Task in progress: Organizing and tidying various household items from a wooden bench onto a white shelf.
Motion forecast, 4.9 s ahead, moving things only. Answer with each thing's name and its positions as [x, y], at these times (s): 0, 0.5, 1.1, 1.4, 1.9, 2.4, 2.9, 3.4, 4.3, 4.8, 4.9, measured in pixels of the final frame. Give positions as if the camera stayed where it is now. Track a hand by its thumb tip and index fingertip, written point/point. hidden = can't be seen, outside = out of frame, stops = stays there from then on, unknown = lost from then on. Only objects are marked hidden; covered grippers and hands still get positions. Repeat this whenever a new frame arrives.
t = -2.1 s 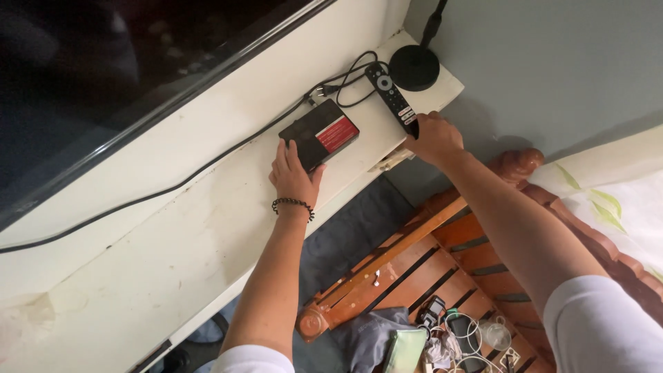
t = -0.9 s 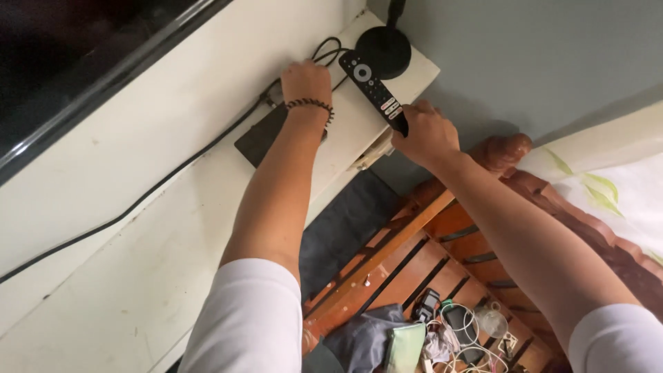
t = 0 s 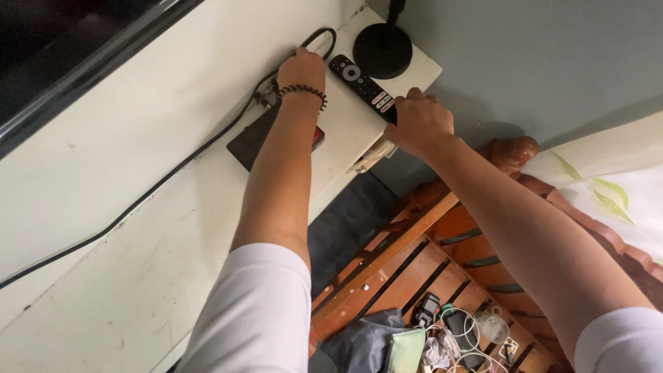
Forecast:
black TV remote: [365, 88] [359, 79] [335, 67] [327, 66] [324, 65] [342, 57] [311, 28] stops
black looped power cord: [309, 50] [306, 47] [300, 53] [296, 54] [289, 34] stops
black smartphone: [463, 334] [463, 334] [463, 334] [463, 334] [463, 334] [463, 334] [463, 334] [463, 334] [463, 334] [452, 327] [446, 327]
left hand: [310, 76]/[306, 66] [307, 67]/[304, 66] [297, 85]/[297, 84] [310, 88]/[313, 81] [313, 96]/[304, 88] [330, 93]/[318, 68] [454, 194]/[468, 187] [443, 323]/[455, 318] [426, 353]/[434, 346] [413, 371]/[425, 354] [413, 366]/[424, 350]
right hand: [391, 130]/[403, 110] [374, 125]/[389, 111] [320, 101]/[345, 91] [329, 94]/[326, 90] [348, 123]/[344, 111] [387, 148]/[379, 136] [484, 222]/[477, 214] outside [461, 358]/[458, 352] [424, 348]/[443, 336] [420, 349]/[440, 339]

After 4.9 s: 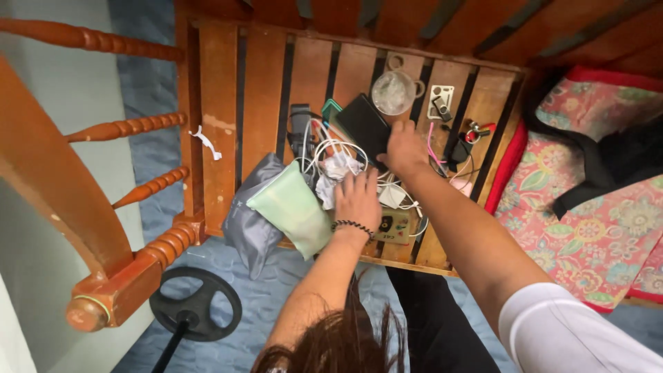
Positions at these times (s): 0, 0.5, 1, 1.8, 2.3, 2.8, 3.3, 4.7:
black smartphone: [366, 126] [363, 137] [240, 169] [226, 206] [121, 255] outside outside outside
dark handheld mini fan with silver rim: [300, 126] [300, 126] [303, 131] [306, 137] [165, 162] outside outside hidden
left hand: [372, 193]/[373, 166] [366, 206]/[366, 165] [286, 170]/[274, 159] [256, 205]/[253, 207] [171, 237]/[177, 234] outside outside outside
right hand: [379, 159]/[400, 125] [399, 155]/[406, 139] [273, 162]/[262, 147] [330, 129]/[318, 116] [185, 179]/[187, 151] outside outside outside

